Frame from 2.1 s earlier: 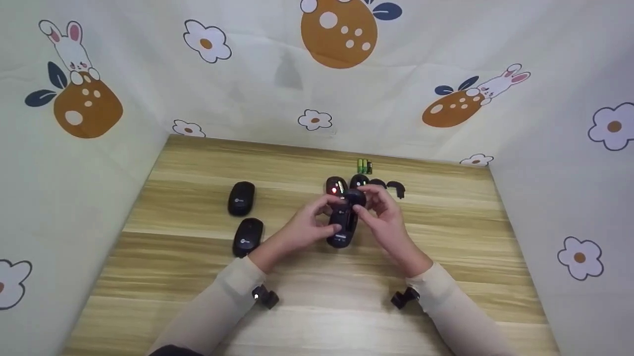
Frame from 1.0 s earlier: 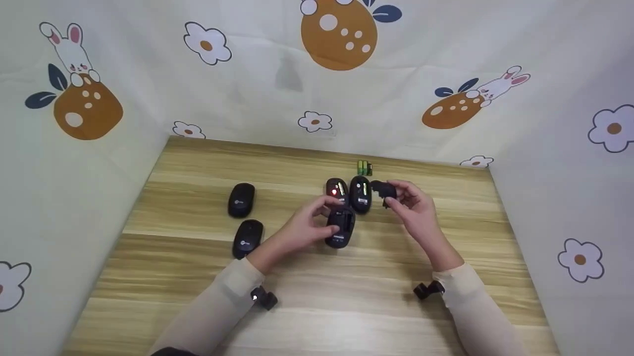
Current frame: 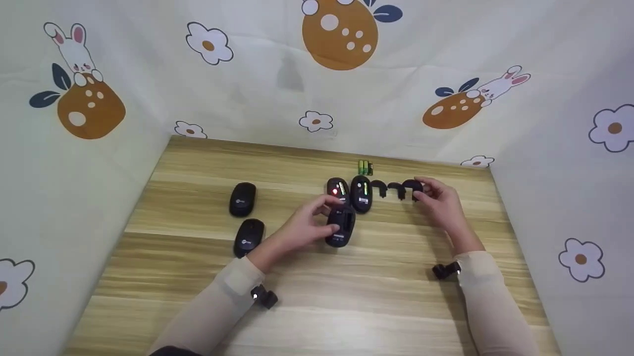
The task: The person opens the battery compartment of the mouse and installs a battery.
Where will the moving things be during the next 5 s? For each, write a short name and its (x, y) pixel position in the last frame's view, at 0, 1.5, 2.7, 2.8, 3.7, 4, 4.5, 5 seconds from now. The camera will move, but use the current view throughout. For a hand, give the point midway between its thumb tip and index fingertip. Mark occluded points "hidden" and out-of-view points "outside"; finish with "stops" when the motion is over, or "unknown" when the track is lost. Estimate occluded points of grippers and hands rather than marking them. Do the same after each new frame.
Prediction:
right hand: (412, 189) (416, 193) (395, 176) (387, 173) (366, 168) (364, 169) (368, 169) (376, 164)

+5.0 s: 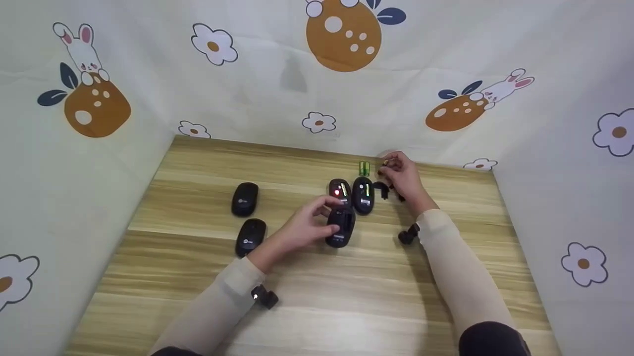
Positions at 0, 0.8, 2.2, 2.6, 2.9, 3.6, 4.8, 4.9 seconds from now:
black and gold battery: (382, 168) (375, 177) (352, 213) (351, 215) (350, 217) (349, 219) hidden hidden
right hand: (379, 166) (375, 177) (353, 212) (350, 215) (348, 217) (345, 221) (347, 215) (347, 215)

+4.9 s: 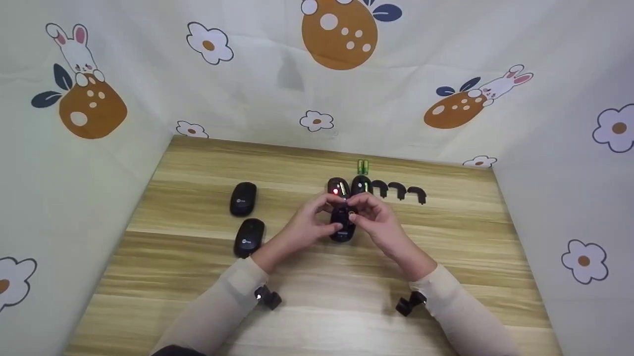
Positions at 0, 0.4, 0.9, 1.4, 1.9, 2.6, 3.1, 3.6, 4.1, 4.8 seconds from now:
black wireless mouse: (343, 222) (344, 222) (340, 218) (336, 214) (329, 206) (318, 197) stops
black and gold battery: hidden (351, 214) (347, 209) (342, 205) (335, 196) (323, 187) stops
left hand: (339, 218) (340, 219) (335, 209) (330, 207) (322, 209) (311, 200) stops
right hand: (345, 214) (347, 212) (339, 217) (334, 217) (328, 210) (319, 199) (314, 197) stops

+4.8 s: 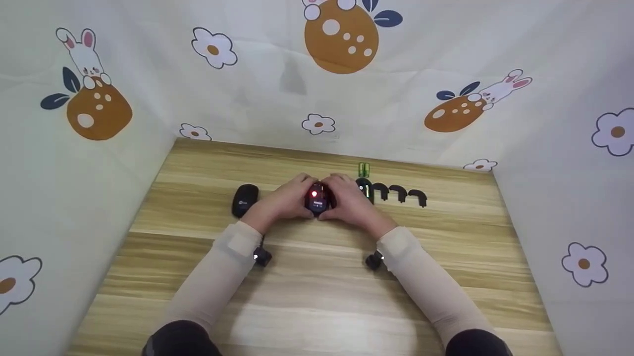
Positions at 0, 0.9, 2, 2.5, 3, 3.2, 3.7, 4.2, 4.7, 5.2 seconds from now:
black wireless mouse: (252, 239) (252, 239) (253, 238) (254, 240) (262, 238) (267, 236) (280, 229) (299, 219) (316, 213) (327, 209)
left hand: (312, 202) (275, 209) (244, 241) (245, 242) (254, 240) (260, 238) (273, 230) (290, 220) (308, 214) (324, 214)
right hand: (315, 203) (296, 221) (254, 242) (249, 245) (256, 243) (261, 241) (275, 234) (294, 223) (312, 216) (326, 213)

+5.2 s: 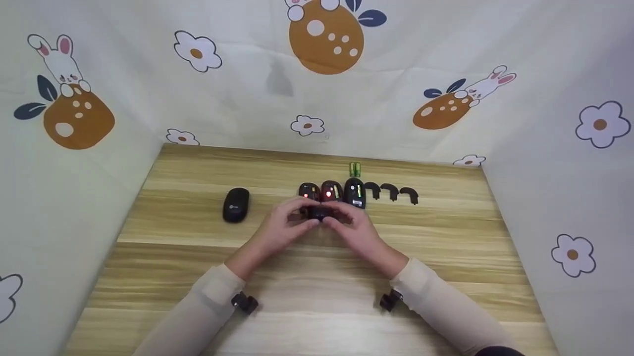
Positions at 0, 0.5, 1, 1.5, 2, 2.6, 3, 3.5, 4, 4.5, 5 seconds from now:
black wireless mouse: (318, 213) (325, 213) (330, 213) (337, 217) (339, 219) (341, 222) stops
black battery cover: hidden hidden (332, 205) (339, 203) (341, 204) (343, 207) (342, 207) (343, 204) (356, 195) (381, 186) (409, 181)
left hand: (316, 216) (321, 214) (326, 211) (331, 208) (333, 210) (335, 214) stops
right hand: (318, 215) (324, 217) (330, 215) (336, 209) (339, 211) (339, 215) (339, 214) (341, 210) (354, 198) (380, 188) (407, 186)

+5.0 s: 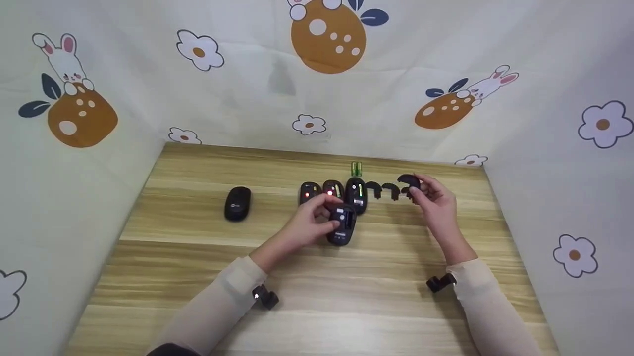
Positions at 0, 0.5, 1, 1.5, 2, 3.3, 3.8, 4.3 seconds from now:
black battery cover: (410, 181) (420, 182) (429, 187) (432, 190) (430, 192) (429, 195) hidden hidden
right hand: (409, 185) (419, 186) (427, 190) (429, 192) (428, 194) (431, 190) (412, 181) (383, 169)

